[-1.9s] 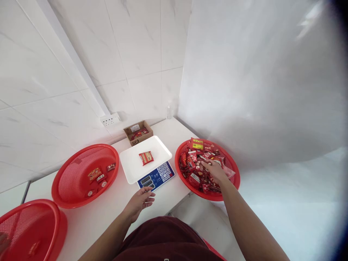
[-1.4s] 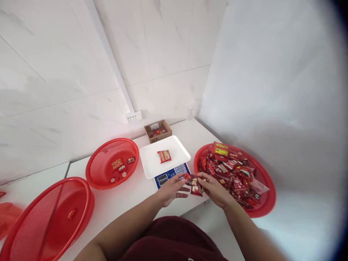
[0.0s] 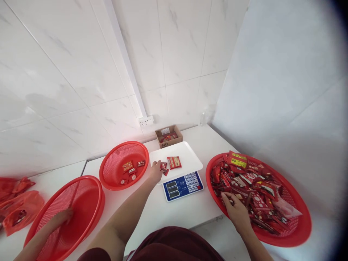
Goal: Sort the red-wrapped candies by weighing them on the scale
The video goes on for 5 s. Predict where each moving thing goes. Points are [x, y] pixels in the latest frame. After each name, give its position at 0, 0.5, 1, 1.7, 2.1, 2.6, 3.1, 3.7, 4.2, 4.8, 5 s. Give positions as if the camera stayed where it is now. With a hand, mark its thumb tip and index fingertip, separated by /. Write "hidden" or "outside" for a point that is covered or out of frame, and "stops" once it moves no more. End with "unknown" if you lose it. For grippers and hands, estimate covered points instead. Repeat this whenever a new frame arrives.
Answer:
red candy packet with white print: hidden hidden hidden [186, 195] [180, 199] [180, 200] [184, 200] [176, 196] [169, 196] [173, 187] [173, 196]
red candy packet with white logo: hidden hidden hidden hidden hidden hidden hidden [192, 181] [175, 173] stops
left hand: [162, 171]/[161, 161] [178, 166]/[175, 160] [194, 195]/[193, 182] [187, 190]/[189, 191] [183, 192]/[183, 194] [183, 194]/[183, 195] [187, 195]/[186, 194] [180, 193]/[177, 193] [173, 194]/[170, 192] [177, 185]/[175, 185] [177, 193]/[174, 194]
right hand: [223, 194]/[222, 195] [222, 194]/[222, 195] [227, 192]/[225, 189] [227, 192]/[223, 187] [221, 196]/[221, 193] [223, 191]/[221, 190] [230, 191]/[229, 187] [196, 182]/[194, 178] [198, 186]/[197, 181] [223, 192]/[221, 191] [225, 191]/[222, 192]

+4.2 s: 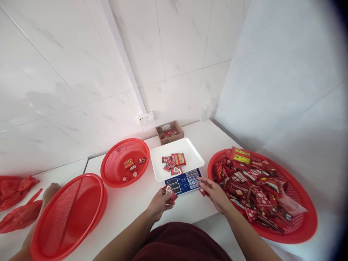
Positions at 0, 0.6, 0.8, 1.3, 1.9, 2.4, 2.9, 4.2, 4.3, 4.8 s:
red candy packet with white print: [170, 194] [175, 186] [174, 194] [165, 154] [172, 150] [186, 192] [188, 200] [183, 198] [181, 198] [187, 199]
left hand: [174, 192]/[171, 190] [178, 183]/[176, 183] [178, 192]/[175, 192] [167, 156]/[165, 155] [175, 151]/[171, 150] [189, 192]/[183, 190] [191, 200]/[185, 198] [186, 197]/[183, 197] [184, 197]/[181, 197] [190, 198]/[187, 198]
right hand: [200, 184]/[198, 179] [226, 189]/[223, 188] [227, 189]/[224, 189] [226, 190]/[223, 190] [227, 189]/[224, 190] [245, 190]/[245, 184] [232, 175]/[228, 174] [230, 182]/[228, 184] [237, 187]/[234, 188] [262, 198]/[263, 189]

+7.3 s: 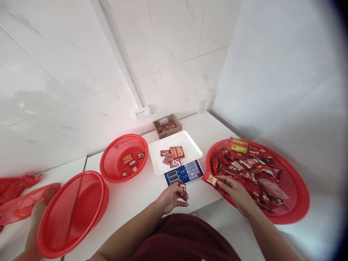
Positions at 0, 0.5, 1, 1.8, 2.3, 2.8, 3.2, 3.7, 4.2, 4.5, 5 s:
red plastic basket: [124, 158] [124, 158] [124, 158] [124, 158] [124, 158] [122, 207] [64, 223] stops
red plastic basket: [73, 213] [73, 213] [73, 213] [73, 213] [71, 215] [71, 191] [124, 158] stops
red candy packet with white print: [183, 192] [177, 193] [194, 201] [233, 185] [231, 186] stops
red and gold candy packet: [210, 179] [173, 153] stops
left hand: [184, 191]/[184, 189] [182, 192]/[180, 190] [196, 210]/[194, 200] [166, 168]/[167, 164] [123, 174]/[108, 172] [100, 191]/[99, 181] [89, 193]/[86, 188] unknown
right hand: [218, 181]/[215, 177] [186, 166]/[184, 161] [191, 201]/[185, 199] [228, 183]/[228, 179] [226, 184]/[226, 181] stops

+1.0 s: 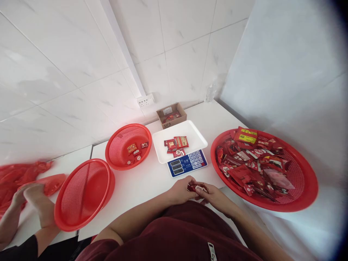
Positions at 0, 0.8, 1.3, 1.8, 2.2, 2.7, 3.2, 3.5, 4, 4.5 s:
red plastic basket: [128, 146] [128, 146] [128, 146] [127, 191] [74, 204] stops
red plastic basket: [84, 194] [84, 194] [80, 197] [79, 176] [127, 146] stops
red candy packet with white print: [197, 188] [237, 174] [234, 175] stops
left hand: [199, 196]/[197, 187] [170, 157]/[171, 153] [127, 162]/[112, 160] [106, 177]/[104, 168] [95, 179]/[93, 174] unknown
right hand: [194, 188]/[188, 186] [232, 172]/[232, 168] [230, 173]/[230, 170] [229, 173]/[228, 170] stops

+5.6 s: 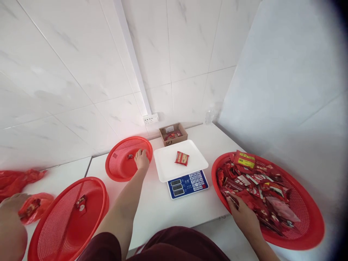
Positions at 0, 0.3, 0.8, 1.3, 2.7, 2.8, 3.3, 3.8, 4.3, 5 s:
red and yellow snack packet: [182, 158] [182, 158] [162, 154] [131, 162] stops
red candy packet with white logo: [141, 155] [137, 172] stops
large red packet with white stripe: hidden hidden hidden hidden [234, 171] [234, 171] [218, 191] [238, 193] [233, 192] [211, 201]
plain red candy packet: hidden hidden hidden hidden hidden hidden [188, 174] [180, 155] [177, 157] [177, 157]
small dark red candy: hidden hidden hidden hidden hidden hidden [188, 183] [178, 162] [168, 163] [173, 166]
left hand: [147, 156]/[148, 151] [180, 162]/[177, 154] [162, 156]/[166, 150] [141, 175]/[139, 172] [183, 195]/[185, 194] [190, 194]/[191, 191] [189, 172]/[191, 175] [180, 157]/[180, 154] [173, 164]/[165, 155] [211, 201]/[205, 183]
right hand: [229, 198]/[228, 195] [228, 198]/[228, 195] [228, 198]/[227, 195] [239, 192]/[235, 189] [237, 173]/[235, 172] [238, 173]/[235, 171] [221, 190]/[217, 185] [242, 193]/[238, 192] [235, 194]/[236, 192] [213, 198]/[209, 193]

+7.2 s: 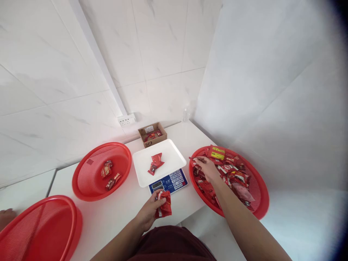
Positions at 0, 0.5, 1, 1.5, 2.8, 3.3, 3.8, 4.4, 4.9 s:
large red packet with white stripe: [163, 204] [155, 208] [156, 207] [156, 208] [155, 208] [157, 208] [165, 213] [178, 215] [206, 196]
small red twist candy: [192, 159] [164, 169] stops
red candy packet with white logo: [198, 164] [172, 158] stops
left hand: [166, 198]/[163, 191] [158, 201]/[156, 194] [159, 200]/[157, 194] [160, 200]/[157, 194] [158, 201]/[155, 195] [161, 200]/[157, 194] [170, 211]/[165, 196] [180, 205]/[179, 208] [174, 196]/[173, 198]
right hand: [194, 159]/[195, 159] [172, 159]/[170, 159] [200, 173]/[197, 169] [198, 174]/[195, 168] [174, 166]/[172, 157] [183, 167]/[181, 162] [183, 202]/[180, 196] [182, 209]/[182, 218] [210, 195]/[206, 200]

